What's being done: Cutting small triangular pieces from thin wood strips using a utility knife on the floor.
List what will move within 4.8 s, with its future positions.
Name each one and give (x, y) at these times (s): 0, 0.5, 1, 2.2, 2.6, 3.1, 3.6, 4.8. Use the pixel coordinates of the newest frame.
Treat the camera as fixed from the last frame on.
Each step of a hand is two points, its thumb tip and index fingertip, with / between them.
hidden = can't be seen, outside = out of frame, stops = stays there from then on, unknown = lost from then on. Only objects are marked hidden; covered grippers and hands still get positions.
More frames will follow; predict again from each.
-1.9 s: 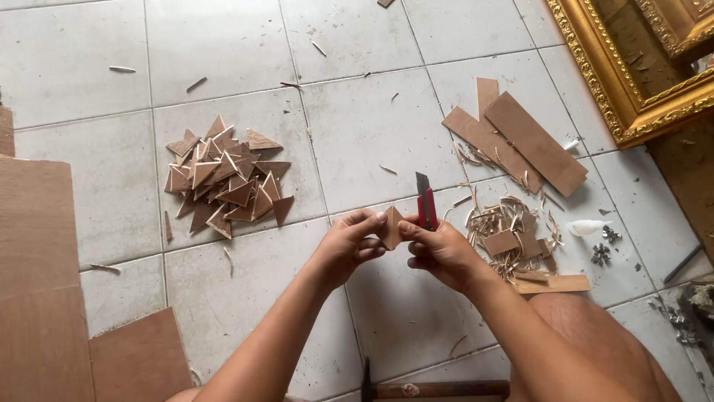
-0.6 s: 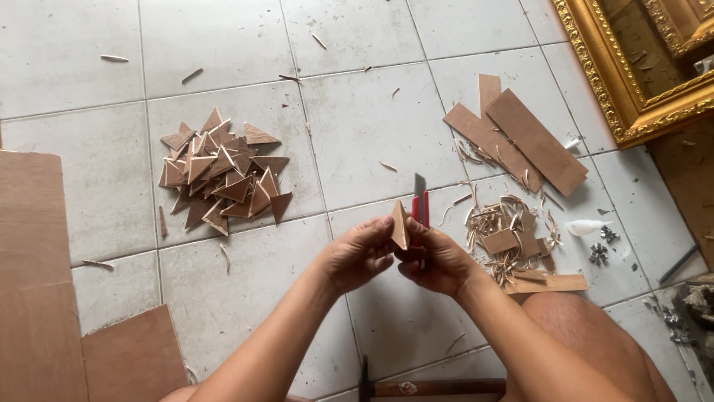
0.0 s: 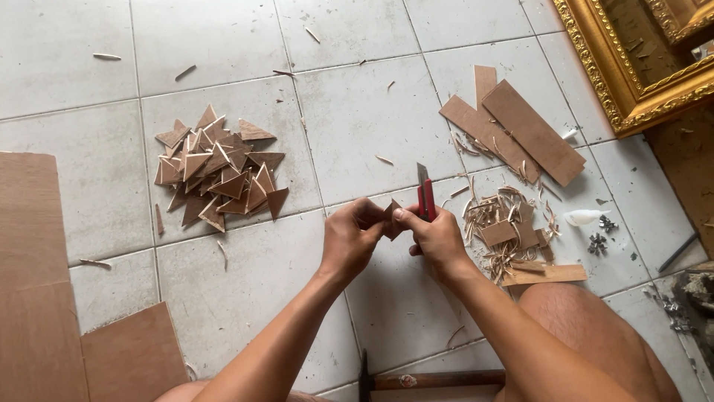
red utility knife: (426, 197) (430, 192) (424, 194) (428, 193) (437, 186) (452, 185) (448, 182) (394, 230)
small wood triangle: (389, 219) (382, 212) (381, 216) (385, 212) (390, 209) (392, 202) (357, 218) (368, 213)
small wood triangle: (396, 219) (396, 213) (391, 218) (397, 209) (401, 209) (411, 205) (411, 197) hidden
left hand: (390, 223)/(390, 217) (384, 216)/(380, 208) (384, 216)/(381, 217) (388, 195)/(389, 217) (394, 204)/(400, 212) (390, 212)/(392, 220) (360, 231)/(355, 219) (365, 217)/(367, 217)
right hand: (391, 209)/(398, 214) (396, 204)/(401, 210) (389, 206)/(395, 211) (394, 201)/(399, 200) (405, 199)/(413, 204) (414, 195)/(422, 202) (417, 197)/(422, 196) (394, 247)/(401, 244)

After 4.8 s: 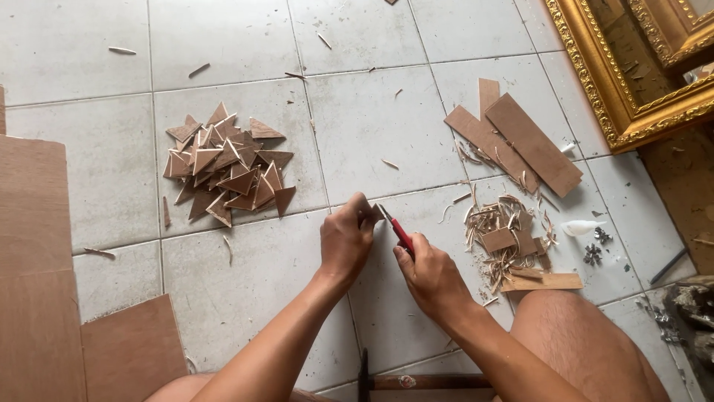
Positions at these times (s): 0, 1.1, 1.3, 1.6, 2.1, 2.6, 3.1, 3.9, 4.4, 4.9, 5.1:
red utility knife: (399, 231) (406, 239) (430, 210) (464, 199) (406, 221) (392, 227) (390, 236) (424, 203) (411, 219) (397, 235) (396, 238)
small wood triangle: (376, 213) (377, 216) (394, 213) (373, 223) (369, 207) (369, 209) (368, 211) (397, 230) (370, 202) (367, 218) (367, 218)
left hand: (373, 217)/(375, 216) (375, 214)/(374, 216) (388, 213)/(386, 212) (373, 233)/(364, 211) (360, 212)/(359, 206) (364, 214)/(365, 211) (362, 215)/(363, 213) (399, 235)/(394, 233) (376, 201)/(375, 217) (359, 220)/(363, 231) (359, 220)/(362, 230)
right hand: (399, 247)/(405, 245) (403, 254)/(408, 261) (405, 229)/(410, 230) (444, 212)/(448, 212) (404, 235)/(403, 240) (398, 244)/(403, 250) (394, 252)/(402, 260) (410, 218)/(418, 228) (407, 228)/(408, 242) (399, 236)/(410, 259) (397, 238)/(411, 262)

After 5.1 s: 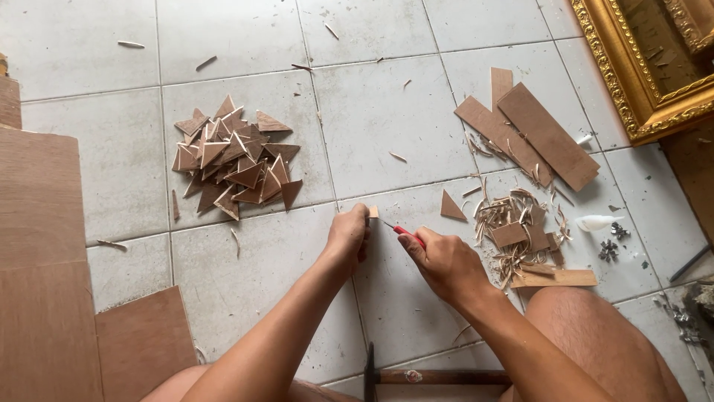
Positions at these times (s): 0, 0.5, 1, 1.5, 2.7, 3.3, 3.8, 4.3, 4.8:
red utility knife: (403, 232) (402, 233) (396, 229) (392, 217) (444, 201) (411, 197) (395, 231) stops
small wood triangle: (374, 212) (373, 213) (371, 209) (372, 211) (405, 206) (393, 218) (366, 212) stops
left hand: (366, 215)/(369, 224) (365, 214)/(369, 225) (363, 214)/(369, 224) (366, 211)/(368, 221) (406, 211)/(403, 215) (394, 216)/(393, 224) (361, 214)/(373, 225) (360, 218)/(366, 226) (360, 218)/(367, 226)
right hand: (404, 232)/(418, 257) (403, 233)/(419, 257) (395, 234)/(413, 251) (390, 214)/(409, 235) (413, 213)/(418, 213) (397, 204)/(400, 225) (400, 228)/(409, 261) (398, 229)/(412, 262) (394, 231)/(414, 258)

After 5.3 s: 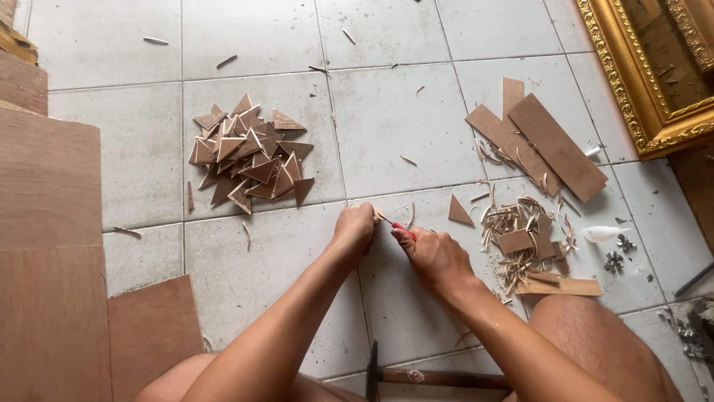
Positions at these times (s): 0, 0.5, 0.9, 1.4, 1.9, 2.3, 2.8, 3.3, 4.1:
red utility knife: (397, 227) (393, 219) (437, 205) (368, 143) (468, 203) (479, 205) (450, 197) (401, 231) (398, 235)
small wood triangle: (377, 213) (378, 214) (406, 214) hidden hidden hidden hidden hidden hidden
small wood triangle: (459, 212) (459, 212) (459, 212) (459, 212) (460, 215) (451, 220) (414, 205) (372, 214) (372, 215)
left hand: (370, 217)/(377, 227) (370, 213)/(377, 224) (405, 205)/(402, 230) (325, 194)/(357, 210) (431, 254)/(408, 213) (424, 211)/(411, 206) (404, 193)/(401, 206) (367, 211)/(373, 222) (364, 212)/(373, 223)
right hand: (396, 223)/(412, 256) (395, 212)/(411, 245) (411, 213)/(417, 228) (347, 163)/(347, 162) (456, 227)/(469, 222) (450, 215)/(458, 221) (427, 206)/(424, 214) (398, 228)/(403, 254) (391, 234)/(407, 265)

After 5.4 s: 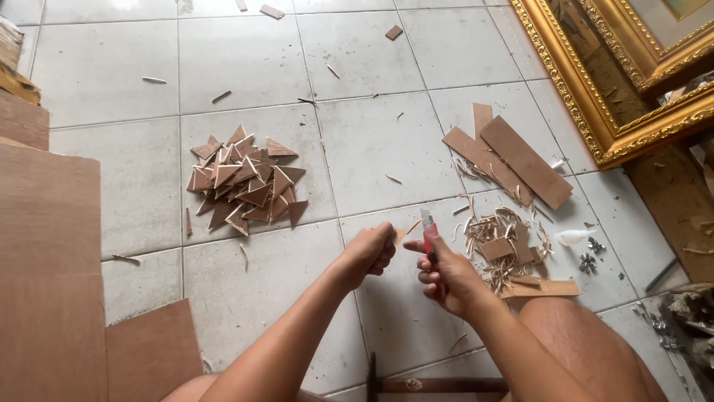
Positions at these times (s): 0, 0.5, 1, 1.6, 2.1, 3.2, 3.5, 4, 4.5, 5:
red utility knife: (430, 234) (459, 221) (410, 226) (394, 250) (395, 247) (412, 210) (340, 156) (451, 191) (533, 230) (504, 222)
small wood triangle: (398, 236) (399, 221) (386, 224) (373, 227) (370, 228) (381, 217) (313, 177) hidden hidden hidden
left hand: (394, 236)/(387, 245) (404, 226)/(400, 237) (392, 238)/(384, 244) (367, 231)/(374, 242) (363, 230)/(371, 241) (382, 216)/(375, 234) (312, 215)/(351, 230) (331, 206)/(363, 228) (375, 211)/(394, 246) (374, 207)/(393, 242)
right hand: (428, 220)/(408, 249) (446, 221)/(437, 240) (388, 230)/(397, 253) (395, 246)/(410, 281) (393, 244)/(412, 280) (398, 211)/(391, 235) (318, 173)/(326, 183) (433, 213)/(438, 212) (513, 257)/(530, 234) (498, 253)/(499, 221)

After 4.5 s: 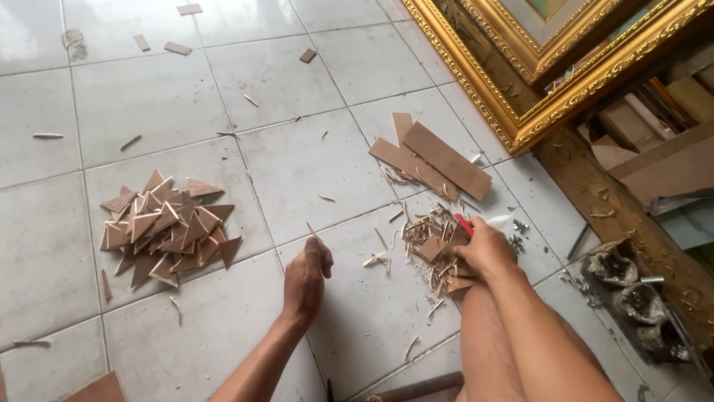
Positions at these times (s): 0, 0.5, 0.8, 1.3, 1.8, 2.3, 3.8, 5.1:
red utility knife: (463, 223) (433, 222) (474, 232) (483, 218) (370, 236) (350, 250) (319, 246) (317, 244)
small square wood piece: hidden hidden hidden (465, 233) (396, 242) (319, 252) (303, 247) (305, 247)
left hand: (303, 236)/(331, 266) (302, 232)/(330, 262) (302, 232)/(330, 261) (300, 232)/(329, 261) (352, 250)/(349, 243) (312, 269)/(313, 240) (307, 258)/(302, 258) (309, 259)/(302, 257)
right hand: (451, 252)/(462, 228) (433, 252)/(429, 221) (451, 265)/(475, 249) (470, 233)/(476, 234) (355, 259)/(360, 260) (338, 266)/(343, 262) (323, 261)/(332, 260) (323, 258)/(332, 257)

